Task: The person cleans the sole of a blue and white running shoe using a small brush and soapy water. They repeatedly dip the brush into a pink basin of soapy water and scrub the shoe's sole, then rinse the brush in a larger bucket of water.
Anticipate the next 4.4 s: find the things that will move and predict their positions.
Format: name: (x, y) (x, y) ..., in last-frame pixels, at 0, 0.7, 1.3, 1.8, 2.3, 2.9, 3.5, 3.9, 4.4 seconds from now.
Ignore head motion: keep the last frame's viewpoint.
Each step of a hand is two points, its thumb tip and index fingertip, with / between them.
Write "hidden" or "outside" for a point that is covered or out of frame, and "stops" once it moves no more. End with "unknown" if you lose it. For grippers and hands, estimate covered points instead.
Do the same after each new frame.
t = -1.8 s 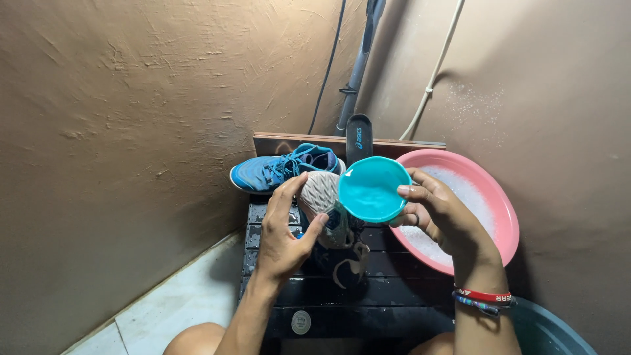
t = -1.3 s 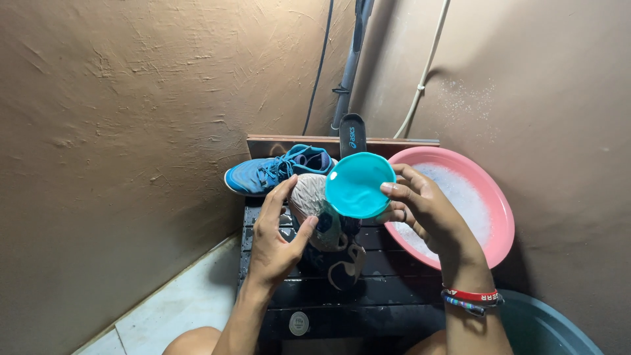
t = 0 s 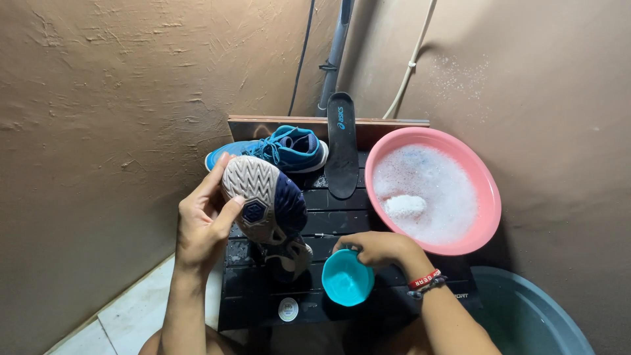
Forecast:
thin metal pick: (325, 236) (325, 204) (324, 170) (270, 190) (268, 194) (270, 194) stops
left hand: (241, 198)/(226, 155) (247, 197)/(234, 152) (249, 197)/(237, 153) (249, 198)/(240, 154) (252, 198)/(243, 154) (257, 198)/(247, 154) stops
right hand: (362, 257)/(339, 254) (320, 234)/(324, 227) (328, 174)/(322, 167) (278, 191)/(282, 184) (280, 199)/(275, 195) (278, 201)/(284, 202) (277, 199)/(278, 197) (281, 196)/(276, 190) (284, 195)/(276, 190)

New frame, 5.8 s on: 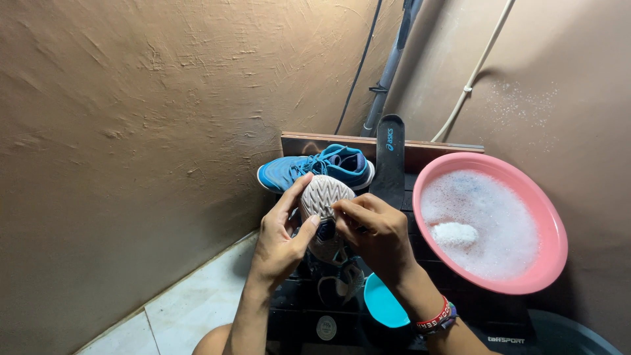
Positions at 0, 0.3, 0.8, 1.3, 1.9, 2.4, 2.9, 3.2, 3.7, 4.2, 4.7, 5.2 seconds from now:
small teal plastic bowl: (385, 302) (385, 302) (385, 302) (385, 302) (385, 302) (385, 302) (385, 302) (385, 302) (385, 302) (385, 302) (390, 298) (404, 275)
blue running shoe with white and navy sole: (328, 234) (329, 234) (330, 233) (330, 233) (331, 233) (320, 233) (320, 231) (321, 232) (318, 232) (318, 232) (313, 229) (319, 230)
thin metal pick: (329, 207) (330, 209) (334, 204) (335, 200) (344, 192) (357, 229) (366, 239) (368, 247) (370, 254) stops
left hand: (317, 217)/(310, 174) (318, 219)/(311, 175) (319, 218)/(313, 175) (320, 218)/(313, 175) (315, 218)/(309, 174) (293, 217)/(289, 173) (294, 215)/(288, 172) (296, 216)/(289, 172) (295, 216)/(288, 173) (294, 217)/(288, 175) (294, 215)/(278, 169) (298, 219)/(289, 171)
right hand: (338, 213)/(333, 207) (338, 215)/(334, 209) (340, 210)/(335, 204) (345, 205)/(338, 199) (351, 197)/(347, 191) (358, 223)/(356, 217) (369, 235)/(370, 233) (375, 251)/(373, 247) (372, 249)/(375, 245) (388, 243)/(387, 231) (396, 285)/(383, 267) (413, 253)/(398, 244)

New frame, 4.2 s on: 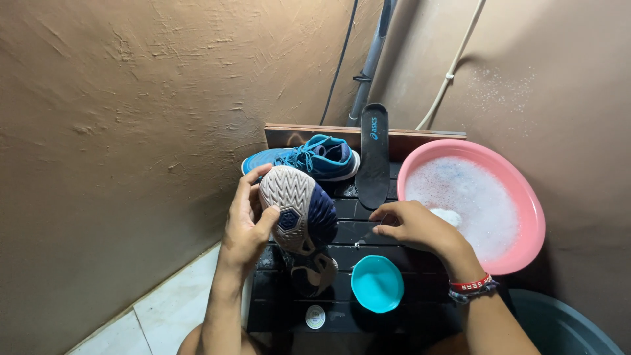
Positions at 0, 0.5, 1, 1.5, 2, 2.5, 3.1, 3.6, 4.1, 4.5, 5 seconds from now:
small teal plastic bowl: (377, 284) (377, 286) (388, 262) (342, 146) (304, 133) (314, 136) (390, 252) (397, 288) stops
blue running shoe with white and navy sole: (302, 224) (297, 221) (303, 222) (304, 228) (305, 227) (305, 227) (306, 229) (313, 247) (283, 208) (284, 204) (296, 205)
left hand: (277, 210)/(269, 167) (277, 207)/(259, 162) (281, 211)/(270, 163) (291, 218)/(285, 166) (291, 212)/(284, 160) (289, 209)/(283, 161) (298, 209)/(279, 165) (288, 205)/(269, 180) (246, 190)/(206, 181) (251, 196)/(209, 201) (258, 208)/(224, 215)
right hand: (373, 232)/(373, 220) (383, 273)/(370, 256) (397, 240)/(383, 232) (367, 136)/(363, 132) (334, 126)/(329, 117) (341, 130)/(341, 118) (408, 251)/(400, 239) (408, 281)/(401, 263) (380, 253)/(377, 241) (363, 245)/(361, 241) (377, 229)/(370, 221)

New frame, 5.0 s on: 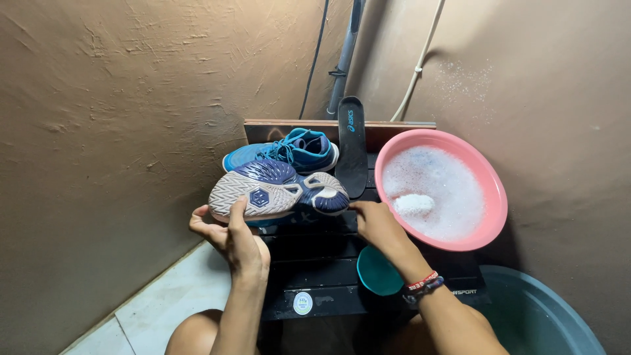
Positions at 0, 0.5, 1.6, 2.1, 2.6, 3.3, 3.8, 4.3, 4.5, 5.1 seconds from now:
blue running shoe with white and navy sole: (279, 195) (302, 203) (326, 229) (322, 238) (324, 236) (322, 236) (319, 231) (317, 221) stops
pale mint scrub brush: (414, 204) (414, 204) (414, 204) (414, 204) (412, 189) (415, 198) (398, 195) (325, 249) (326, 251) (320, 277)
left hand: (242, 199)/(208, 208) (285, 224)/(252, 211) (316, 220)/(301, 212) (318, 233)/(305, 229) (317, 233)/(302, 233) (317, 237)/(301, 223) (316, 227)/(297, 207) (317, 220)/(304, 200) (322, 232)/(301, 196) (321, 237)/(304, 205)
right hand: (358, 216)/(351, 209) (345, 192)/(348, 180) (336, 205)/(344, 177) (420, 205)/(408, 186) (403, 202)/(408, 182) (409, 213)/(419, 198) (392, 207)/(405, 200) (330, 267)/(326, 246) (329, 265)/(330, 248) (329, 293)/(332, 283)

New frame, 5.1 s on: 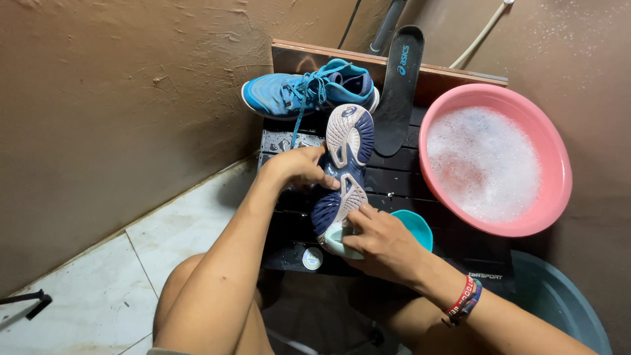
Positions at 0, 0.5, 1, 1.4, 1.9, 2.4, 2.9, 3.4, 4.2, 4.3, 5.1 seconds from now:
pale mint scrub brush: (341, 242) (334, 268) (333, 263) (335, 258) (341, 249) (337, 242) (342, 237) (343, 264) (370, 198) (366, 206) (358, 196)
left hand: (348, 197)/(331, 157) (347, 195)/(331, 156) (347, 194)/(331, 152) (342, 190)/(322, 157) (341, 191)/(325, 168) stops
right hand: (345, 258)/(352, 249) (345, 271)/(344, 269) (348, 269)/(345, 268) (348, 264)/(346, 267) (354, 250)/(349, 253) (348, 253)/(344, 246) (351, 253)/(348, 248) (353, 268)/(351, 266) (362, 219)/(370, 210) (361, 222)/(368, 213) (347, 209)/(359, 198)

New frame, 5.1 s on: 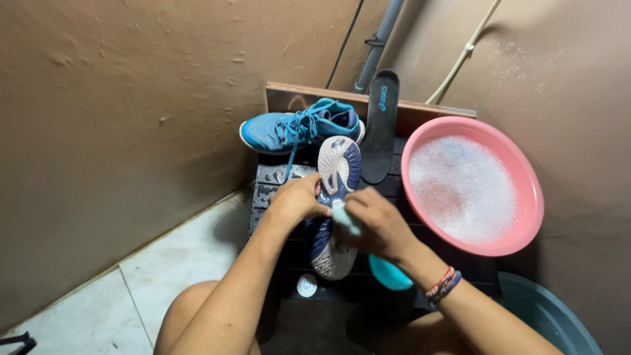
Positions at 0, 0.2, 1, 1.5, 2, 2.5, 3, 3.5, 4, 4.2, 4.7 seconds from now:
pale mint scrub brush: (345, 219) (342, 244) (337, 247) (338, 222) (339, 218) (339, 223) (339, 228) (342, 206) (343, 198) (331, 269) (337, 250)
left hand: (334, 214)/(319, 196) (334, 215)/(319, 196) (322, 217)/(312, 197) (323, 218)/(321, 155) (321, 224)/(335, 161) (318, 220)/(337, 160) (318, 224)/(337, 159) stops
right hand: (337, 232)/(347, 222) (338, 250)/(346, 240) (335, 260)/(342, 242) (334, 237)/(343, 220) (340, 239)/(350, 222) (328, 250)/(335, 246) (324, 272)/(332, 263) (337, 241)/(344, 233) (334, 216)/(339, 203) (327, 274)/(331, 262) (323, 291)/(330, 278)

